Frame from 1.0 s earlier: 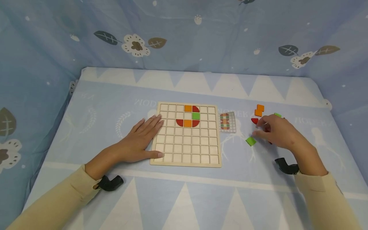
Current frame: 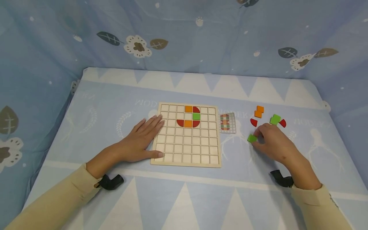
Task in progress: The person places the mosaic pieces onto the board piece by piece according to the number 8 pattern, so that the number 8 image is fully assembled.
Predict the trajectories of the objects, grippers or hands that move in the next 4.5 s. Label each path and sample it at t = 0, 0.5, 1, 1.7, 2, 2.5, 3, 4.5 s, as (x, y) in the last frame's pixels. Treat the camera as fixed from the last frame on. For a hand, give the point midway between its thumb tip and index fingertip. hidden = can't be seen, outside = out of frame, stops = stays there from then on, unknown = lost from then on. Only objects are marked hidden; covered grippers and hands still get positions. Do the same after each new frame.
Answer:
green square tile: (252, 139) (249, 137) (206, 115) (180, 115) stops
right hand: (253, 142) (251, 136) (209, 114) (180, 112) (181, 113) (211, 108) (254, 114) (257, 131)

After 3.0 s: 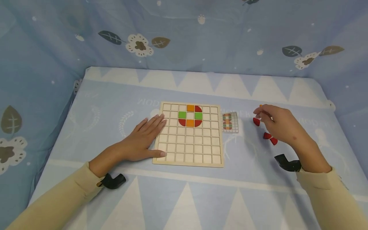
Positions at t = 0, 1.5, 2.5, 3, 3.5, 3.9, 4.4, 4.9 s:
red quarter-circle tile: (256, 121) (258, 127) (252, 117) (203, 100) (183, 107) stops
right hand: (256, 114) (259, 131) (251, 117) (204, 100) (180, 105) (179, 106) (179, 108) (186, 103)

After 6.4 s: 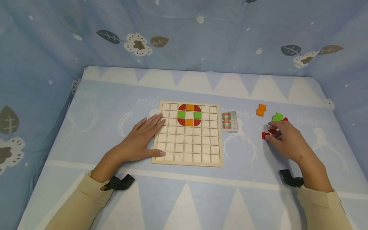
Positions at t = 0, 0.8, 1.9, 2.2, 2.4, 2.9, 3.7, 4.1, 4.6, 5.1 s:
orange square tile: (260, 112) (260, 112) (260, 112) (260, 112) (260, 112) (256, 113) (251, 113) stops
green square tile: (276, 119) (276, 120) (273, 117) (274, 113) (272, 112) (267, 110) hidden hidden hidden hidden
right hand: (266, 132) (276, 122) (271, 119) (270, 113) (266, 110) (262, 111) (259, 109) (261, 111) stops

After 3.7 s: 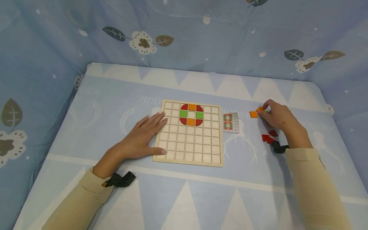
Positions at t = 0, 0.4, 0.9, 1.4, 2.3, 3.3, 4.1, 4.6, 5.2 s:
orange square tile: (260, 111) (260, 111) (260, 111) (260, 112) (258, 107) (191, 129) stops
right hand: (260, 112) (262, 113) (263, 114) (263, 114) (260, 109) (193, 128) (236, 112) (265, 119) (269, 136)

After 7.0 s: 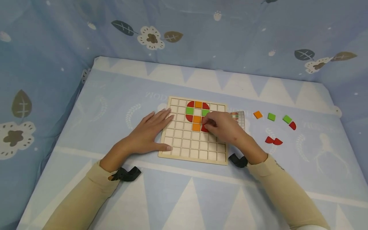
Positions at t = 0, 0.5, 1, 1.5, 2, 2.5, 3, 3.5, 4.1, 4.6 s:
green square tile: (271, 117) (271, 117) (271, 117) (271, 117) (271, 117) (271, 117) (272, 118) (267, 118) (206, 133) (205, 136)
right hand: (202, 126) (214, 129) (256, 128) (259, 119) (259, 117) (276, 124) (274, 121) (269, 119) (206, 133) (205, 136)

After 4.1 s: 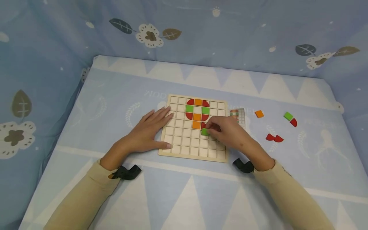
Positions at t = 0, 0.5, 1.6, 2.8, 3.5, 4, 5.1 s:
red quarter-circle tile: (294, 123) (294, 123) (294, 120) (229, 136) (204, 143) stops
right hand: (206, 131) (205, 134) (292, 119) (232, 135) (204, 142) (207, 143) (263, 123)

